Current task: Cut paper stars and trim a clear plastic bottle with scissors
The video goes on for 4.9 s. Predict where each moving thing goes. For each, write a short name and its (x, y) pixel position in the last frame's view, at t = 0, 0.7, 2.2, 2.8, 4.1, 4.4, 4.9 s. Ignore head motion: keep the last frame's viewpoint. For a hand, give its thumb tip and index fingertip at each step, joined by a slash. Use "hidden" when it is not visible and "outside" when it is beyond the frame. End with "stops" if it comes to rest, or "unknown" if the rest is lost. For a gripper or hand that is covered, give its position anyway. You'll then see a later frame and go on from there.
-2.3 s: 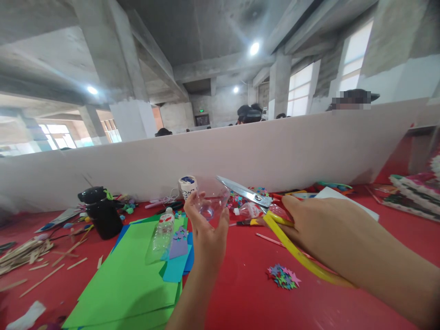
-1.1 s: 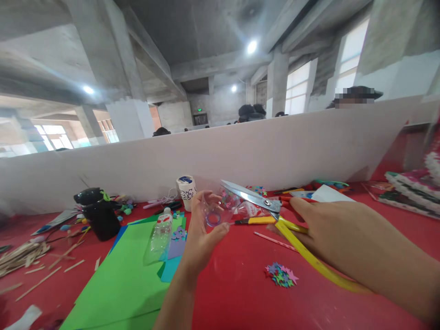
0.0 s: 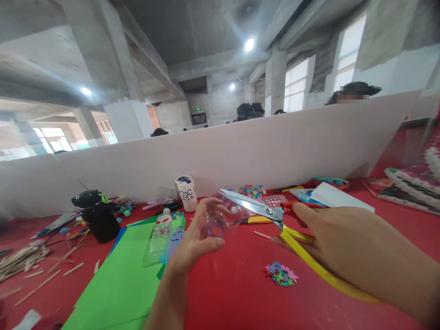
yellow and red handled scissors: (278, 217) (285, 223) (272, 215) (275, 206) (273, 206) stops
cut clear plastic bottle top: (219, 220) (220, 225) (213, 206) (227, 208) (244, 215) (234, 211) (224, 203)
left hand: (226, 242)/(223, 205) (222, 254)/(225, 213) (209, 210)/(217, 196) (231, 216)/(227, 192) (241, 219)/(244, 200) (235, 216)/(234, 197) (220, 204)/(223, 193)
right hand: (291, 227)/(301, 228) (304, 235)/(311, 234) (253, 223)/(283, 240) (257, 216)/(277, 231) (256, 220)/(263, 223) (257, 218)/(267, 228) (256, 218)/(265, 231)

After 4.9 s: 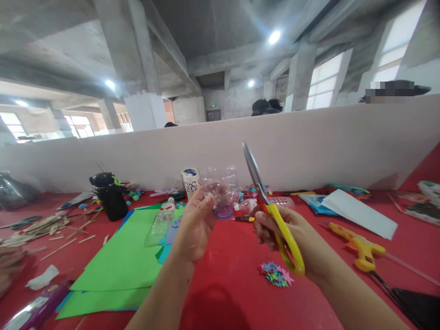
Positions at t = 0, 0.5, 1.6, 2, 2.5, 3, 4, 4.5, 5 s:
yellow and red handled scissors: (267, 202) (266, 204) (273, 206) (273, 214) (275, 214) (273, 215) (275, 216) (274, 217) (274, 220)
cut clear plastic bottle top: (220, 192) (217, 189) (240, 207) (216, 205) (219, 211) (220, 214) (218, 215) (214, 216) (210, 221)
left hand: (215, 192)/(221, 183) (205, 189)/(217, 179) (245, 218)/(242, 191) (210, 214)/(221, 187) (212, 225)/(224, 196) (212, 228)/(227, 199) (205, 232)/(223, 196) (202, 233)/(223, 200) (192, 235)/(220, 201)
right hand: (250, 209)/(259, 225) (250, 212)/(259, 228) (250, 210)/(264, 227) (262, 224)/(277, 223) (273, 225)/(292, 225) (276, 226)/(291, 226) (280, 223)/(292, 225) (285, 225)/(294, 227) (285, 227)/(292, 229)

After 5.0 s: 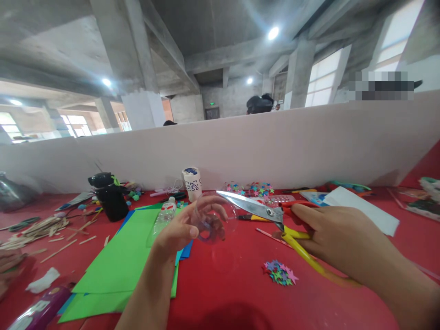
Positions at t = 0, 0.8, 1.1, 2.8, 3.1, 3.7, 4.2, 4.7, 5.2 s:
yellow and red handled scissors: (278, 218) (273, 221) (273, 222) (270, 227) (269, 227) (279, 207) (287, 201) (289, 201) (292, 196)
cut clear plastic bottle top: (215, 221) (212, 229) (211, 231) (207, 238) (211, 243) (231, 205) (245, 202) (244, 203) (250, 204)
left hand: (198, 236)/(225, 201) (194, 239)/(228, 216) (189, 242)/(228, 221) (208, 199)/(224, 250) (213, 201)/(225, 254) (219, 200)/(237, 197) (232, 194)/(246, 188) (247, 203)/(237, 191) (256, 213)/(247, 191)
right hand: (290, 226)/(298, 227) (281, 227)/(293, 230) (287, 227)/(293, 230) (288, 230)/(291, 236) (274, 230)/(288, 235) (262, 209)/(274, 232) (264, 206)/(273, 236) (263, 205)/(272, 232) (265, 201)/(271, 226)

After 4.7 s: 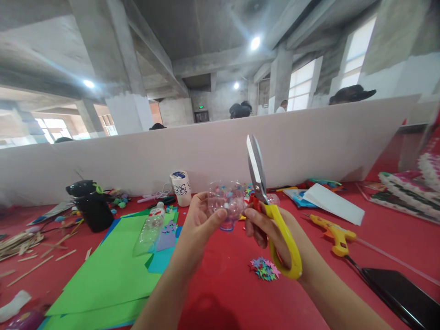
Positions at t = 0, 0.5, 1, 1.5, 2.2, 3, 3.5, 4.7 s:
yellow and red handled scissors: (264, 201) (267, 196) (259, 200) (256, 203) (255, 203) (244, 203) (246, 223) (269, 240)
cut clear plastic bottle top: (225, 204) (231, 205) (220, 210) (220, 208) (217, 207) (218, 238) (218, 248) (232, 257)
left hand: (227, 205)/(220, 194) (235, 213)/(229, 193) (233, 213)/(228, 198) (225, 205)/(223, 196) (230, 214)/(214, 195) (229, 247)/(209, 220) (226, 261)/(211, 242) (222, 249)/(236, 254)
right hand: (241, 206)/(251, 230) (243, 202)/(251, 225) (239, 206)/(248, 232) (235, 209)/(247, 236) (237, 207)/(248, 235) (229, 210)/(226, 206) (233, 233)/(229, 228) (256, 257)/(253, 258)

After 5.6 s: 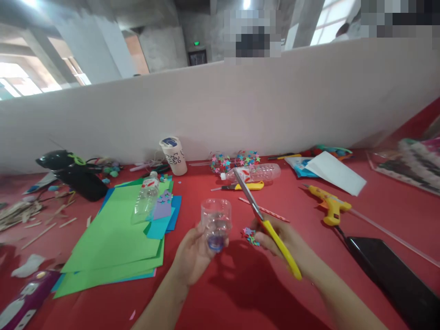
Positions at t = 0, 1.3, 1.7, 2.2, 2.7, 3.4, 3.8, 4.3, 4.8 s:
yellow and red handled scissors: (261, 216) (268, 200) (268, 208) (263, 209) stops
cut clear plastic bottle top: (217, 223) (204, 191) (202, 198) (201, 201) (200, 201) (198, 194) stops
left hand: (207, 224)/(218, 219) (200, 194)/(213, 186) (196, 201)/(211, 194) (205, 199)/(212, 196) (204, 201)/(214, 193) (210, 199)/(209, 184) stops
right hand: (247, 236)/(256, 236) (253, 226)/(278, 217) (261, 219)/(278, 213) (256, 220)/(275, 215) (258, 215)/(276, 214) (259, 219)/(275, 216) (259, 215)/(273, 214) (260, 213)/(274, 215) (266, 213)/(276, 218)

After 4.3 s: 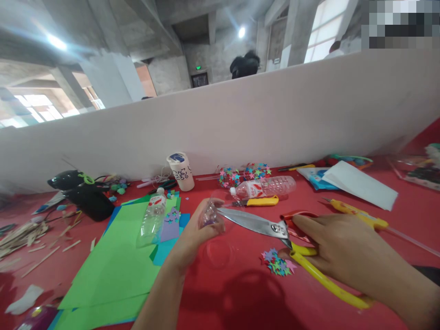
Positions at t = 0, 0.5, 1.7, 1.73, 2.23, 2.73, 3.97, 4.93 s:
cut clear plastic bottle top: (210, 216) (210, 216) (211, 214) (211, 214) (214, 212) (214, 211) (216, 204) (221, 209)
left hand: (223, 225)/(223, 204) (223, 224)/(221, 203) (226, 219)/(218, 201) (227, 218)/(218, 200) (228, 213)/(212, 196) (226, 213)/(211, 196) (224, 213)/(208, 191) (230, 218)/(214, 195)
right hand: (283, 236)/(301, 239) (291, 236)/(304, 243) (290, 235)/(301, 243) (288, 235)/(301, 243) (283, 233)/(296, 239) (292, 234)/(293, 239) (281, 231)/(297, 238) (288, 233)/(301, 239)

